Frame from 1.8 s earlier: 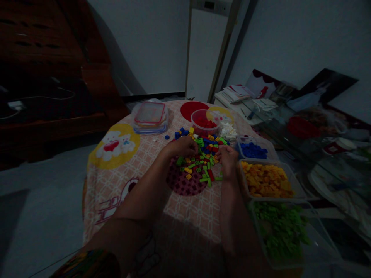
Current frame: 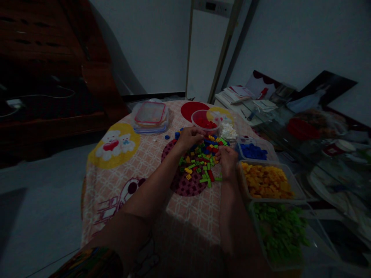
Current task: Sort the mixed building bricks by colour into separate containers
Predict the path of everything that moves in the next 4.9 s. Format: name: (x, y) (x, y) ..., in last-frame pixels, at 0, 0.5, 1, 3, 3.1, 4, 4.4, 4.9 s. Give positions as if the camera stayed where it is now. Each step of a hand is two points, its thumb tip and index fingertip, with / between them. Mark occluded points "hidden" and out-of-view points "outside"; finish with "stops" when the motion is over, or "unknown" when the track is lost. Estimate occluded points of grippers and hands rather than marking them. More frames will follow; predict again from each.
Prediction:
left hand: (204, 138)/(205, 136) (200, 158)/(203, 159) (201, 155)/(202, 155) unknown

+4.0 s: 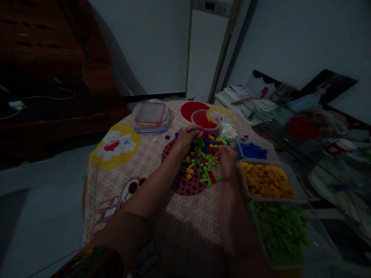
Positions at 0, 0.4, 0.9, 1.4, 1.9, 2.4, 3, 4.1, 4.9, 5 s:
long red brick: (212, 178) (212, 178) (212, 178) (212, 165) (201, 137) hidden hidden hidden hidden hidden
left hand: (201, 132)/(202, 128) (209, 137)/(210, 132) (209, 170)/(213, 175) (208, 169)/(210, 170) (205, 136)/(202, 136) (203, 126)/(201, 123) (183, 126)/(184, 124) (174, 132)/(176, 129) stops
right hand: (220, 146)/(217, 148) (219, 145)/(217, 148) (221, 146)/(219, 149) (221, 146)/(219, 148) (220, 146)/(218, 148) (220, 147)/(217, 149) (220, 146)/(217, 148) (242, 154)/(242, 151) (208, 161)/(205, 163) (208, 161)/(205, 163)

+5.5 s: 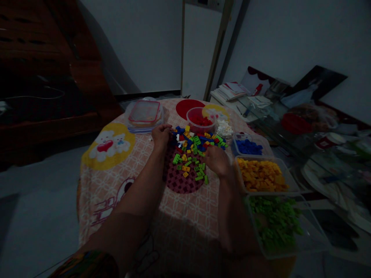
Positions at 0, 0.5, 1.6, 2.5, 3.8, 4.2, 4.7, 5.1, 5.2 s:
small yellow brick: (184, 158) (184, 158) (184, 158) (206, 149) hidden hidden hidden hidden hidden
small yellow brick: hidden hidden hidden (186, 158) (184, 158) (201, 149) hidden hidden hidden
right hand: (207, 157)/(207, 159) (248, 151)/(245, 152) (184, 158)/(182, 159) (208, 152)/(205, 154) (185, 158)/(182, 158) (203, 152)/(198, 147) (249, 151)/(245, 150) (200, 155)/(197, 154) (194, 158)/(191, 159)

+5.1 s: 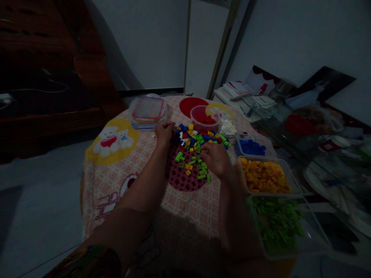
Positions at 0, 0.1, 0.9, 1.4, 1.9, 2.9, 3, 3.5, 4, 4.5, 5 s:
yellow brick: (188, 167) (188, 167) (200, 155) hidden hidden hidden hidden hidden hidden hidden hidden
green brick: (222, 173) (222, 173) (222, 173) (222, 173) (222, 173) (222, 173) (222, 173) (222, 173) (226, 176) (231, 181) (237, 187)
left hand: (173, 126)/(174, 124) (173, 127)/(174, 124) (173, 127)/(175, 124) (173, 127)/(175, 124) (173, 127)/(175, 124) (173, 127)/(175, 124) (173, 127)/(175, 124) (171, 127)/(174, 123) (162, 139)/(165, 135) (160, 155)/(165, 150) (160, 161)/(166, 155)
right hand: (203, 154)/(200, 153) (198, 157)/(194, 157) (199, 154)/(199, 157) (254, 151)/(252, 149) (203, 155)/(201, 158) (230, 150)/(225, 151) (244, 149)/(238, 150) (237, 143)/(232, 146) (219, 171)/(217, 171) (222, 175)/(219, 172) (240, 189)/(231, 186)

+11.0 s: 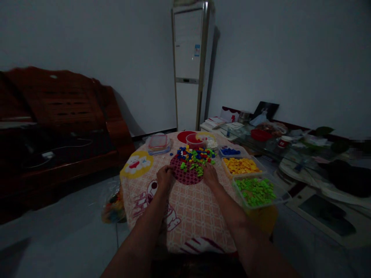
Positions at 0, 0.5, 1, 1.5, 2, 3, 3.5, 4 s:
small green brick: hidden hidden hidden hidden (202, 174) (237, 178) hidden hidden
right hand: (205, 170)/(201, 166) (210, 178)/(206, 175) (231, 183)/(227, 178) (208, 187)/(204, 182) (200, 181)/(200, 179) (241, 179)/(237, 178) (203, 181)/(201, 175) (200, 180)/(199, 178)

